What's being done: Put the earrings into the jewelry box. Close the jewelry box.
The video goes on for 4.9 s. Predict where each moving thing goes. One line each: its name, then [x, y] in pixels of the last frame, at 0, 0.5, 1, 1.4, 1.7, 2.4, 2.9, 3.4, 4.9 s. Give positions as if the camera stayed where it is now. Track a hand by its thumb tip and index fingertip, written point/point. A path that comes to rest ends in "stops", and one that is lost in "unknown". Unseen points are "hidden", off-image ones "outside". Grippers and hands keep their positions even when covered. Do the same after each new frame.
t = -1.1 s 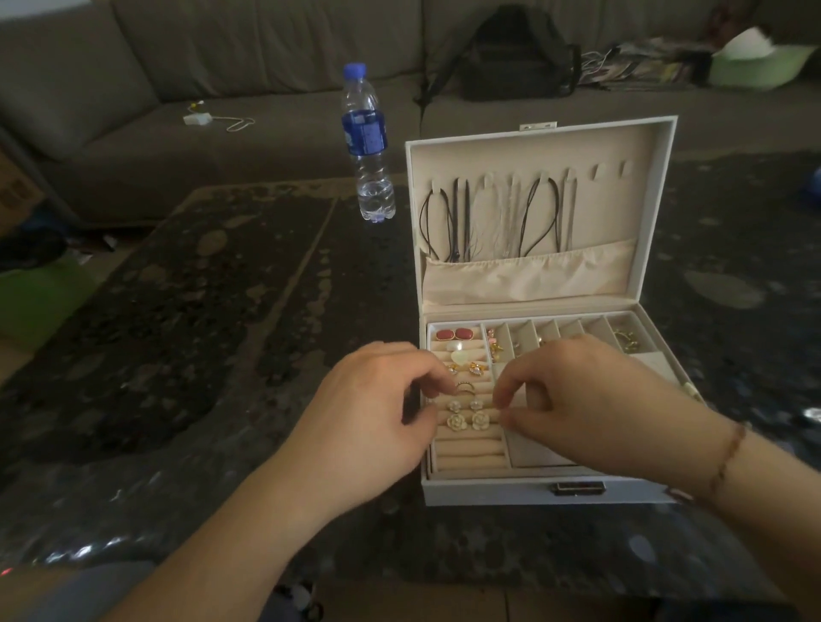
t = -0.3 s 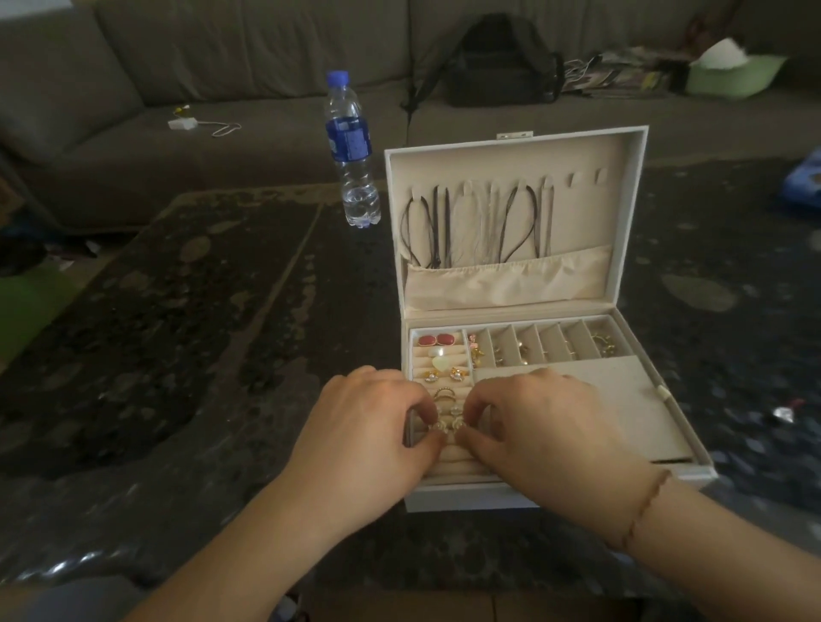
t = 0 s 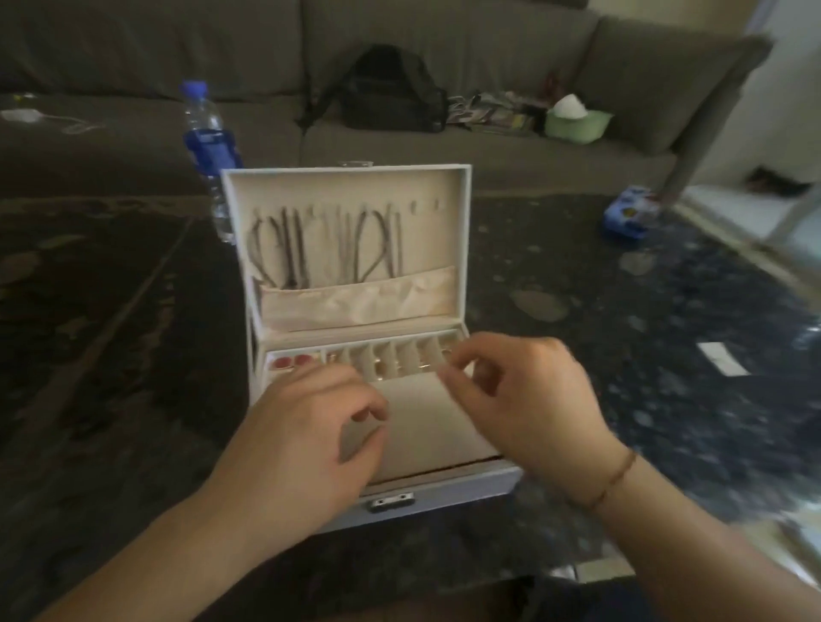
pearl stud earring: hidden hidden hidden [357, 350] [301, 359] [299, 365] [301, 361] [304, 358] [302, 371]
left hand: [389, 441]/[395, 426] [612, 407]/[598, 394] [582, 326]/[574, 346] [332, 348]/[344, 347] [274, 371]/[291, 363] [287, 362]/[303, 360] [287, 361]/[310, 353] [287, 365]/[302, 361] [277, 326]/[280, 291]
right hand: [441, 361]/[449, 372] [609, 415]/[623, 419] [574, 370]/[560, 340] [357, 366]/[349, 340] [296, 364]/[294, 353] [297, 370]/[294, 359] [302, 360]/[291, 352] [302, 362]/[304, 361] [349, 272]/[342, 270]

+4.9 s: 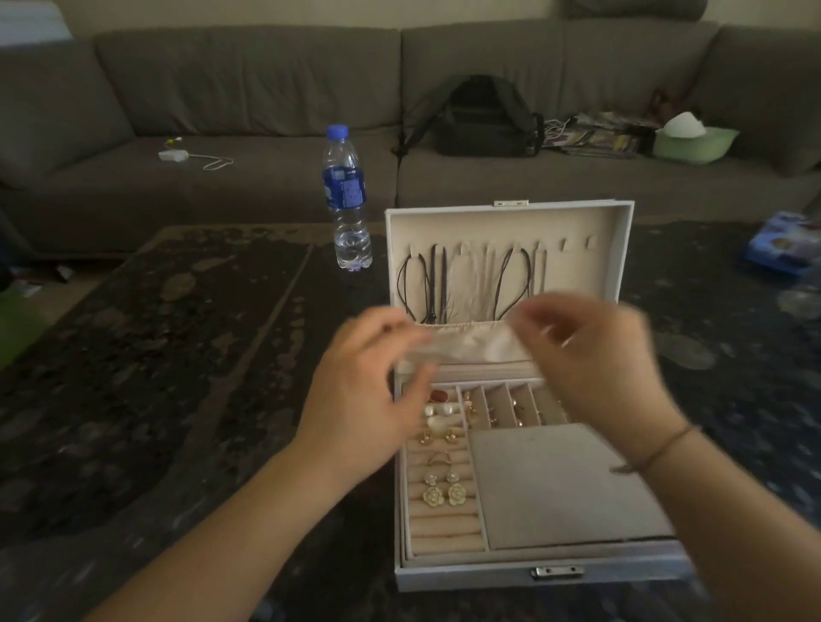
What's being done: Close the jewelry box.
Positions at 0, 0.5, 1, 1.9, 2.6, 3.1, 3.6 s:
white jewelry box: [520, 404] [525, 403] [542, 475] [533, 463] [183, 411] [47, 420] [66, 390]
left hand: [436, 365]/[436, 329] [330, 275]/[397, 281] [458, 518]/[437, 442] [476, 571]/[384, 463] [58, 493]/outside outside outside
right hand: [511, 314]/[503, 311] [744, 231]/[640, 259] [740, 498]/[703, 452] [626, 589]/[685, 456] [263, 499]/[283, 389] [87, 498]/[112, 392] [85, 459]/[138, 373]

